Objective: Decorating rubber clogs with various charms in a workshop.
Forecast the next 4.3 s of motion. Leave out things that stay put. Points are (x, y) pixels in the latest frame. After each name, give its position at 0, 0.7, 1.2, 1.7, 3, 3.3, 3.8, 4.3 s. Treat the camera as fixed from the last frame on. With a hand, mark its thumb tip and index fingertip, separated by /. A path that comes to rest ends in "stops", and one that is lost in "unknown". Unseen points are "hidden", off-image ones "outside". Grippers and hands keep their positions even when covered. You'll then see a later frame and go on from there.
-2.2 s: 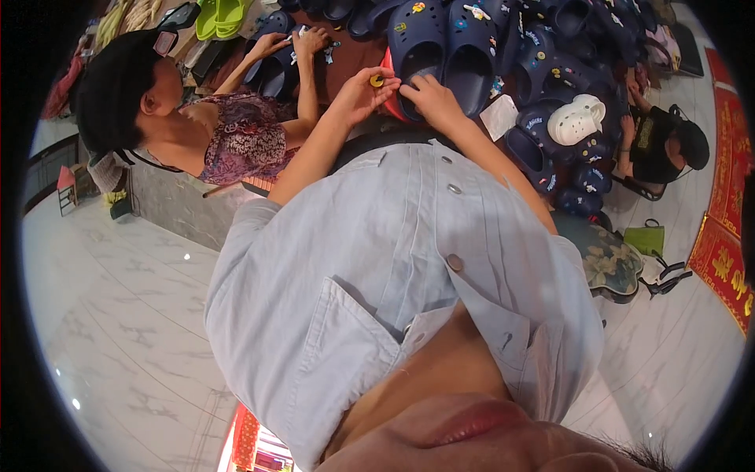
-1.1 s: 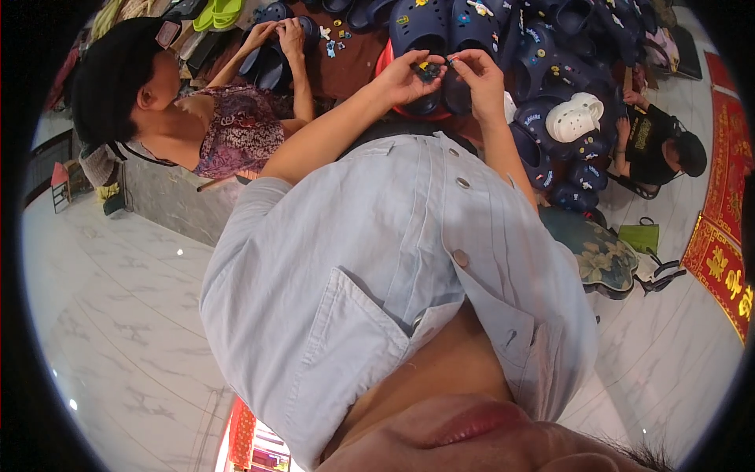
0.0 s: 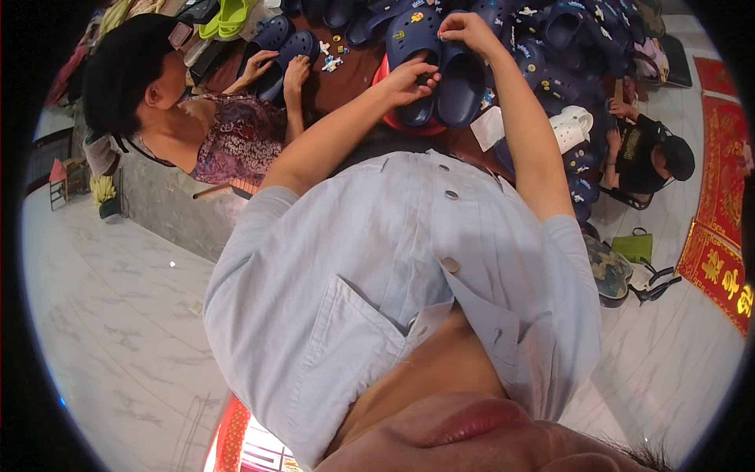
left hand: (436, 70)/(428, 63) (438, 75)/(435, 62) (437, 78)/(438, 63) (437, 80)/(439, 65) (437, 81)/(443, 70) (437, 78)/(442, 72) (436, 79)/(441, 64) (436, 80)/(439, 73)
right hand: (443, 35)/(441, 32) (436, 44)/(443, 34) (434, 48)/(445, 33) (431, 49)/(441, 39) (435, 58)/(435, 55) (434, 60)/(436, 53) (435, 53)/(437, 50) (436, 50)/(433, 50)

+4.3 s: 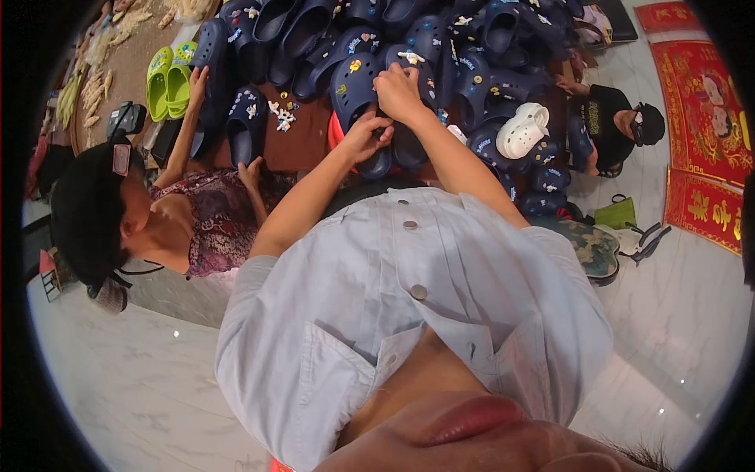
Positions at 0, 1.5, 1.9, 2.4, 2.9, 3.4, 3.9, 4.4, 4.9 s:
navy clog with yellow and green charms: (357, 100) (362, 102) (361, 104) (359, 101) (361, 102) (362, 103) (371, 112) (382, 95) (382, 95)
left hand: (389, 122)/(391, 114) (391, 121)/(387, 109) (391, 121)/(388, 107) (386, 123)/(378, 118) (366, 119)/(360, 116) (357, 112)/(348, 119) (342, 133)/(345, 113) (387, 240)/(391, 237) (373, 241)/(380, 241)
right hand: (382, 91)/(380, 91) (590, 347)/(506, 343) (590, 350)/(505, 351) (576, 352)/(491, 349) (557, 350)/(502, 345) (548, 334)/(505, 329) (565, 291)/(537, 294) (445, 243)/(443, 243) (454, 229)/(456, 229)

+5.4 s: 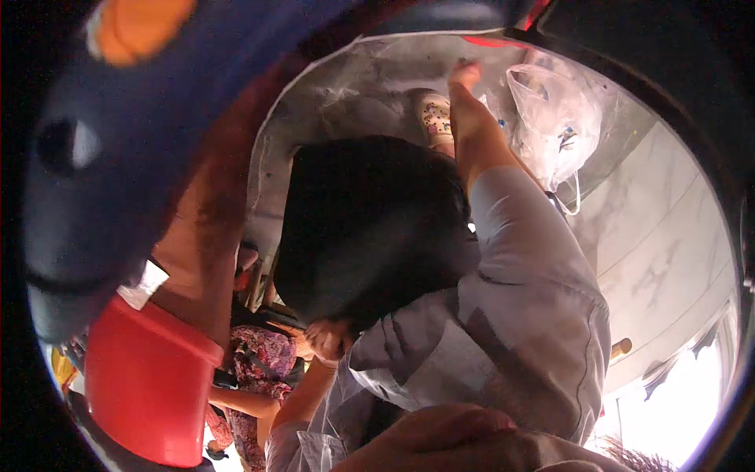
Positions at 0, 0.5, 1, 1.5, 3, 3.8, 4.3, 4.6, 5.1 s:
navy clog with yellow and green charms: (138, 456) (138, 456) (138, 456) (138, 456) (138, 456) (143, 425) hidden hidden hidden
handful of small colorful charms: hidden hidden hidden hidden (195, 437) (216, 439) (182, 411) (201, 415) hidden
left hand: (343, 328)/(347, 322) (358, 335)/(356, 329) (361, 339)/(359, 333) (365, 299)/(362, 296) (166, 430)/(169, 432) (197, 434)/(203, 436) (162, 405)/(165, 404) (176, 411)/(171, 397) (184, 412)/(178, 401)
right hand: (454, 62)/(462, 64) (480, 105)/(490, 112) (451, 83)/(461, 83) (375, 92)/(372, 87) outside (138, 426)/(131, 416) unknown

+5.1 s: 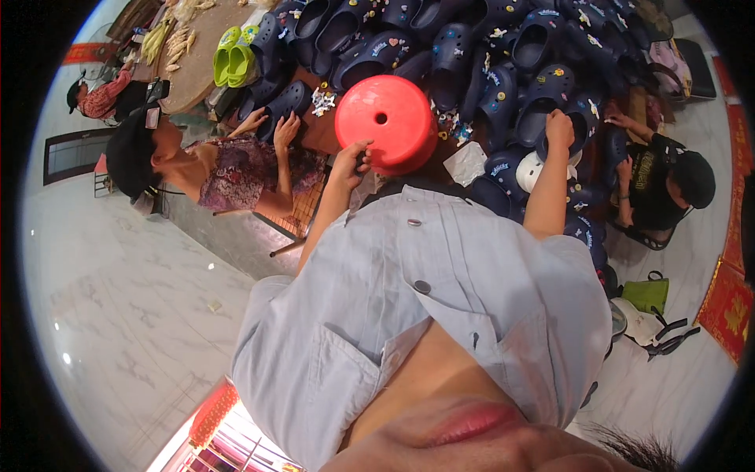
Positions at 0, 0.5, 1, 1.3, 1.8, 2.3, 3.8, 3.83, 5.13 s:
navy clog with name charm: (439, 12) (439, 12) (439, 12) (439, 12) (449, 2) (511, 118) (389, 113) (389, 112) (395, 109)
navy clog with blue round charms: (451, 66) (451, 66) (451, 66) (451, 66) (451, 66) (455, 63) (353, 109) stops
left hand: (365, 143)/(371, 141) (364, 122)/(373, 122) (374, 117)/(381, 120) (378, 121)/(384, 122) (410, 95)/(417, 95) (457, 75)/(455, 78) (373, 111)/(372, 123) (374, 112)/(372, 123) (387, 136)/(377, 135)
right hand: (549, 115)/(554, 116) (492, 111)/(494, 106) (438, 88)/(438, 71) (438, 36)/(443, 23) (464, 15)/(465, 12) (521, 166)/(523, 151) (416, 151)/(415, 138) (417, 146)/(421, 133) (424, 88)/(431, 85)

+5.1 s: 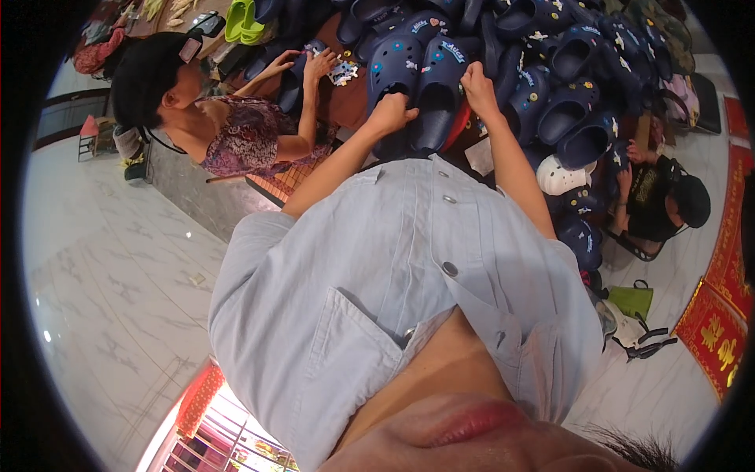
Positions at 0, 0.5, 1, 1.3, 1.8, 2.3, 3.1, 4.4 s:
left hand: (418, 115)/(405, 111) (418, 113)/(405, 111) (418, 112)/(404, 111) (413, 115)/(401, 111) (446, 120)/(439, 119) (450, 129)/(448, 122) (441, 135)/(442, 130) (411, 108)/(401, 100)
right hand: (464, 73)/(470, 71) (465, 74)/(470, 79) (472, 80)/(470, 80) (463, 99)/(464, 95) (440, 141)/(441, 131) (482, 118)/(482, 118) (461, 77)/(469, 78) (462, 77)/(467, 79)

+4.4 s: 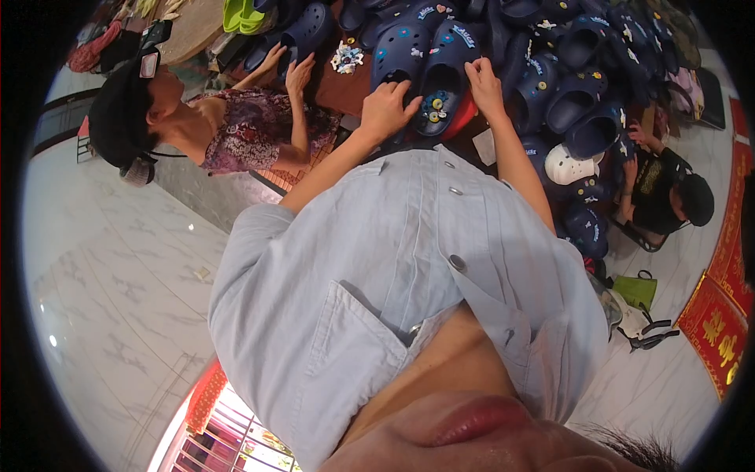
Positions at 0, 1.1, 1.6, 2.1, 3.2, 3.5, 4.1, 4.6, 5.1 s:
left hand: (417, 97)/(407, 88) (435, 80)/(414, 77) (432, 78)/(414, 76) (438, 81)/(417, 78) (439, 85)/(423, 86) stops
right hand: (469, 65)/(474, 67) (476, 77)/(475, 74) (454, 91)/(453, 85) (437, 114)/(437, 109) (470, 42)/(482, 39) (486, 39)/(491, 42) (443, 118)/(444, 106) (447, 45)/(469, 39) (467, 57)/(470, 50)

